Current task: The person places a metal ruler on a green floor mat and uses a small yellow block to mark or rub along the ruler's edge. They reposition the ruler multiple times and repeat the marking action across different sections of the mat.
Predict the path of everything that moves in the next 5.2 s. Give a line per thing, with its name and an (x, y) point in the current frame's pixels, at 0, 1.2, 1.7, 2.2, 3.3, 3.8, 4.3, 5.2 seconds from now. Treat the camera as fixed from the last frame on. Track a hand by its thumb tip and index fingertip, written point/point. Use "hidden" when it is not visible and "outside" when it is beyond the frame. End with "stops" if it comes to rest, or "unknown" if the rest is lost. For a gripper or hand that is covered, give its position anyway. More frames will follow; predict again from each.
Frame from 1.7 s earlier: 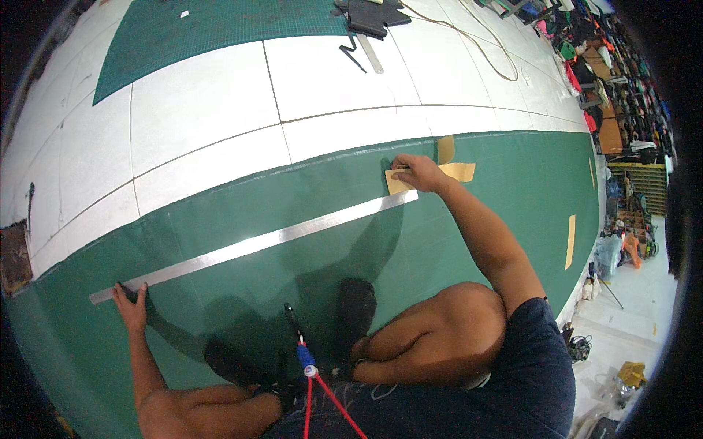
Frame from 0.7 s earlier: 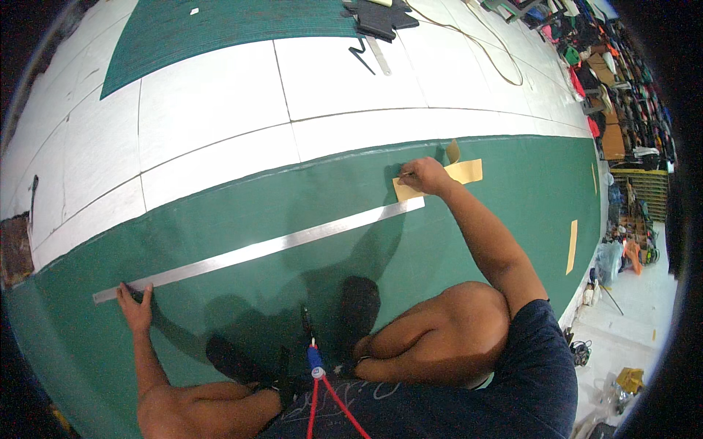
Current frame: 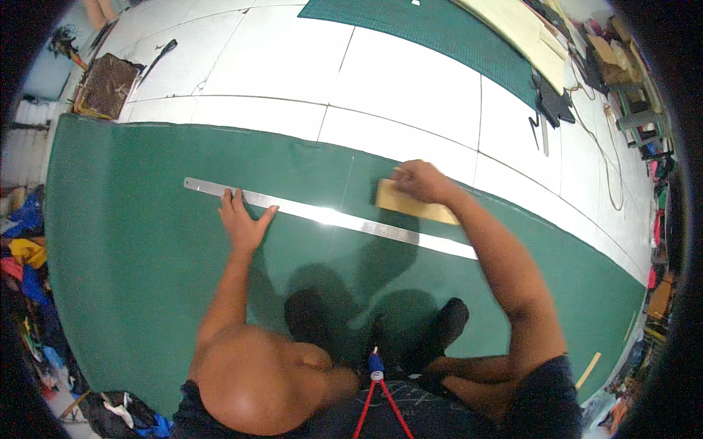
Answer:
long metal ruler: (346, 222) (358, 222) (364, 224) (367, 230) (373, 231) (370, 228) (363, 223) (380, 230)
yellow cardboard template strip: (420, 204) (401, 211) (528, 237) (536, 252) (543, 244) stops
thin yellow marking pen: hidden (363, 188) (519, 211) (524, 237) hidden hidden (351, 209) (512, 262)
left hand: (273, 209)/(235, 189) (274, 205)/(235, 187) (259, 206)/(227, 188) (253, 202)/(221, 182) (261, 205)/(229, 186) (273, 207)/(233, 188) unknown
right hand: (393, 186)/(397, 179) (363, 196)/(363, 188) (515, 227)/(517, 221) (522, 241)/(523, 236) (533, 229)/(537, 226) (377, 213)/(374, 208) (350, 211)/(347, 209) (510, 257)/(509, 258)

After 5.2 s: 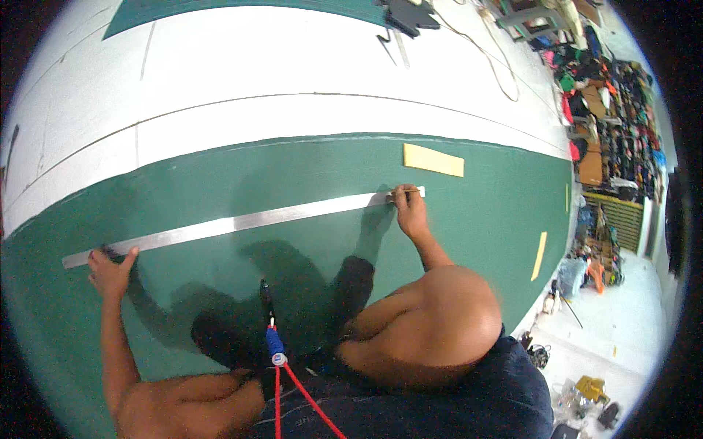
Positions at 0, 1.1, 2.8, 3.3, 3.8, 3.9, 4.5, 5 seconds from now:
long metal ruler: (239, 223) (240, 221) (192, 241) (200, 228) (225, 230) (214, 236) (175, 226) (162, 215)
thin yellow marking pen: (404, 192) hidden (361, 206) hidden hidden hidden hidden hidden
left hand: (132, 252)/(97, 248) (133, 250)/(97, 247) (126, 258)/(94, 260) (154, 266)/(116, 259) (146, 266)/(113, 256) (135, 276)/(107, 264) (106, 267)/(80, 271) (94, 239)/(69, 242)
right hand: (400, 189)/(400, 189) (266, 226)/(258, 219) (364, 212)/(361, 204) (431, 152)/(431, 144) (325, 226)/(328, 206) (321, 223)/(324, 205) (340, 186)/(344, 169) (282, 170)/(294, 155)

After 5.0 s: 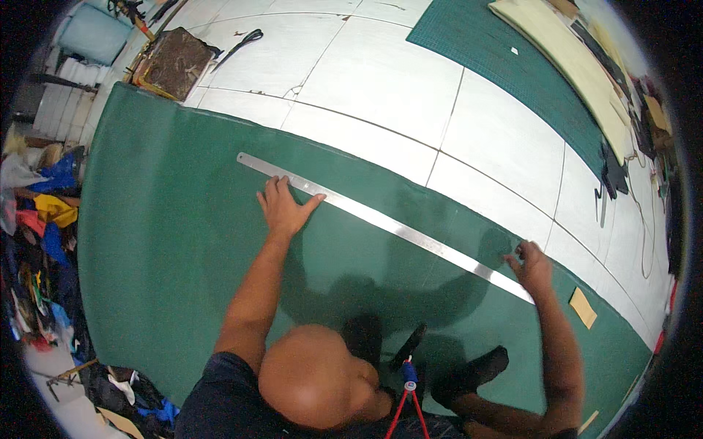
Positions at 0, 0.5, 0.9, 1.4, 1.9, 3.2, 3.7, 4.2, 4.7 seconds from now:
long metal ruler: (398, 228) (403, 234) (409, 232) (407, 231) (393, 223) (300, 186) (299, 184) (396, 231) (417, 230)
left hand: (316, 196)/(279, 175) (263, 177)/(244, 162) (261, 174)/(239, 160) (260, 177)/(239, 162) (267, 176)/(243, 163) (277, 179)/(251, 164) (277, 178)/(249, 163) (267, 174)/(245, 160) (266, 168)/(244, 154)
right hand: (509, 261)/(521, 254) (472, 285)/(488, 276) (471, 284)/(489, 271) (472, 283)/(490, 268) (480, 283)/(494, 269) (258, 148)/(259, 145) (293, 171)/(297, 168) (477, 253)/(476, 252) (489, 285)/(501, 268)

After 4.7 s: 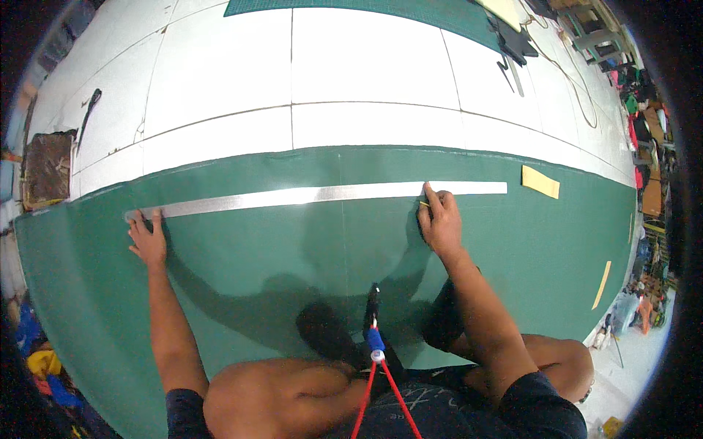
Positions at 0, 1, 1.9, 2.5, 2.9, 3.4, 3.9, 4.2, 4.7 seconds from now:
long metal ruler: (316, 194) (328, 226) (316, 222) (312, 224) (307, 219) (251, 232) (238, 233) stops
yellow cardboard template strip: (540, 182) (540, 182) (506, 168) (500, 180) (383, 148) (190, 208) (184, 219) stops
thin yellow marking pen: (424, 204) (497, 190) (492, 176) (488, 166) (361, 145) (154, 191) (149, 200) stops
left hand: (158, 215)/(135, 213) (156, 241)/(134, 238) (175, 242)/(141, 237) (172, 241)/(139, 236) (175, 238)/(141, 238) (171, 241)/(146, 242) stops
right hand: (424, 209)/(428, 186) (489, 187)/(496, 181) (482, 175)/(486, 150) (479, 178)/(486, 161) (361, 152)/(359, 133) (155, 204)/(157, 192) (152, 217)/(156, 203) stops

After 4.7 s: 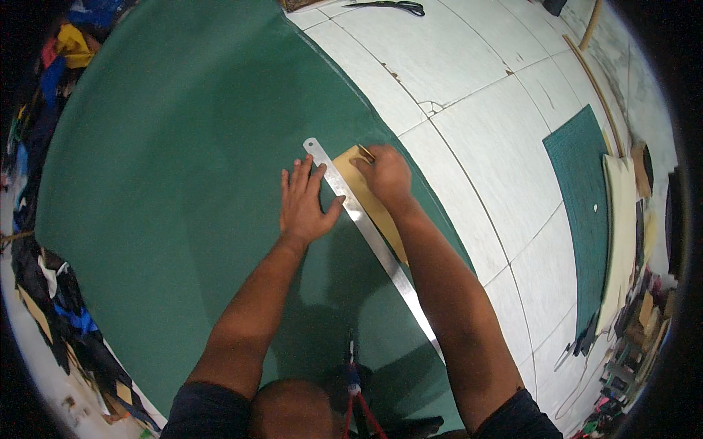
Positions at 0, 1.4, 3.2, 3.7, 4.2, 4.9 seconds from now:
long metal ruler: (399, 277) (425, 318) (444, 348) (421, 325) (404, 308) (385, 263)
yellow cardboard template strip: (376, 206) (442, 219) stops
thin yellow marking pen: (366, 151) (451, 358) hidden hidden hidden hidden
left hand: (339, 198)/(321, 165) (336, 195)/(311, 144) unknown
right hand: (356, 162)/(366, 155) (446, 362)/(456, 355) (419, 320)/(424, 314) (367, 233)/(372, 227) (364, 230)/(365, 222) (347, 176)/(350, 173)

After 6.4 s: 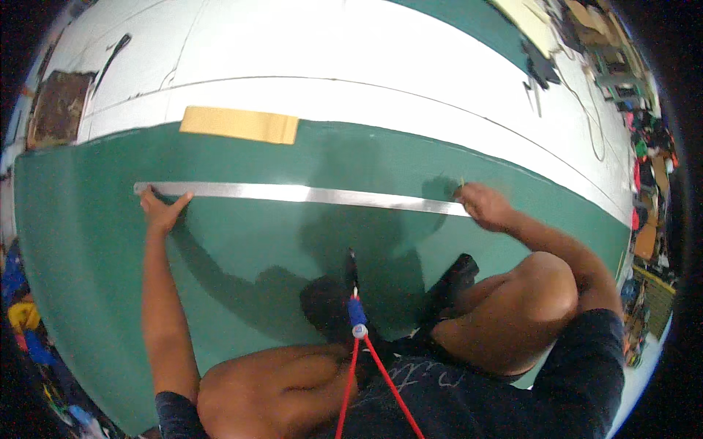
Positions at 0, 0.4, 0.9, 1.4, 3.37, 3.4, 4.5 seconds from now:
long metal ruler: (324, 195) (364, 221) (417, 237) (418, 232) (383, 224) (385, 224) (397, 225)
yellow cardboard template strip: (238, 125) (238, 125) (238, 125) (258, 120) (553, 212) (554, 218) (537, 228)
thin yellow marking pen: (461, 187) (481, 240) (503, 257) (500, 255) (545, 185) (544, 186) (520, 216)
left hand: (187, 196)/(148, 186) (203, 207)/(178, 202) (239, 212)/(225, 203) (274, 113)/(255, 87) (255, 241)/(229, 224) (261, 233)/(235, 214) (278, 231)/(249, 217)
right hand: (465, 205)/(459, 195) (470, 256)/(471, 240) (486, 261)/(495, 251) (494, 253)/(500, 245) (534, 189)/(531, 176) (542, 195)/(538, 184) (519, 220)/(519, 213)

